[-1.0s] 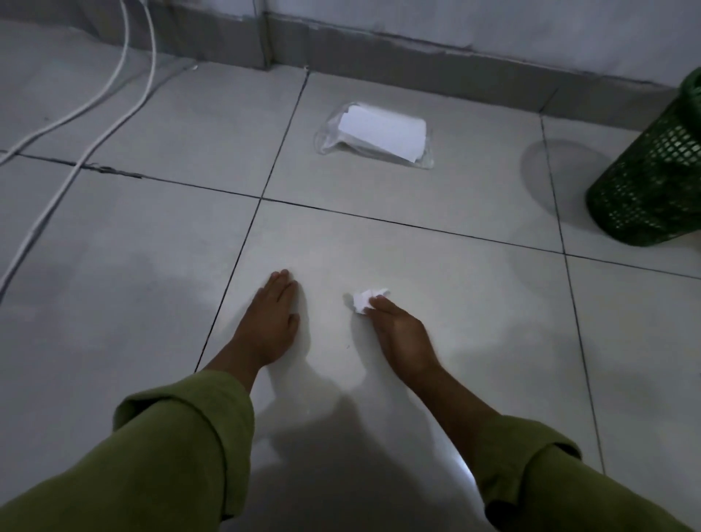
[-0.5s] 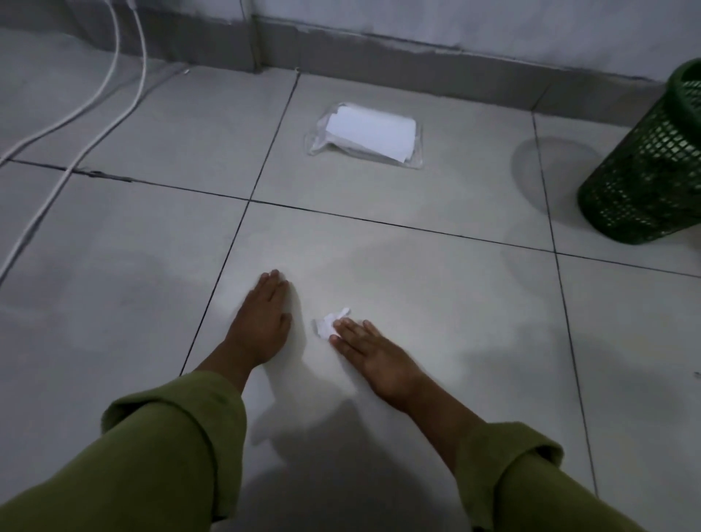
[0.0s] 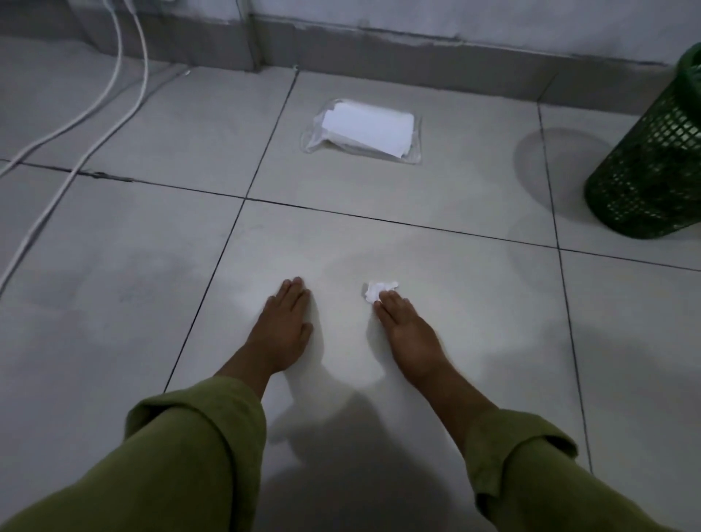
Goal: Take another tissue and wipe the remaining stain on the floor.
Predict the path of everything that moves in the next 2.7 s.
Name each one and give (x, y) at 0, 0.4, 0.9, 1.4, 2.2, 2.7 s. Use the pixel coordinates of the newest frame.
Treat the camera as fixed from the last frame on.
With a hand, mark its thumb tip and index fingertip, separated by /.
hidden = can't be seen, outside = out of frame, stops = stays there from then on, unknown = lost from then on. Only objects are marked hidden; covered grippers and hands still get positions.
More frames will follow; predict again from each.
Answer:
crumpled white tissue: (379, 292) (419, 290) (399, 279) (461, 291) (658, 132) outside
left hand: (310, 321)/(304, 286) (320, 316)/(314, 281) (337, 303)/(335, 268) (385, 304)/(381, 266) (538, 206)/(536, 165) (673, 139)/(683, 95)
right hand: (384, 315)/(378, 294) (406, 315)/(406, 293) (412, 305)/(402, 278) (455, 308)/(449, 287) (665, 139)/(664, 128) outside

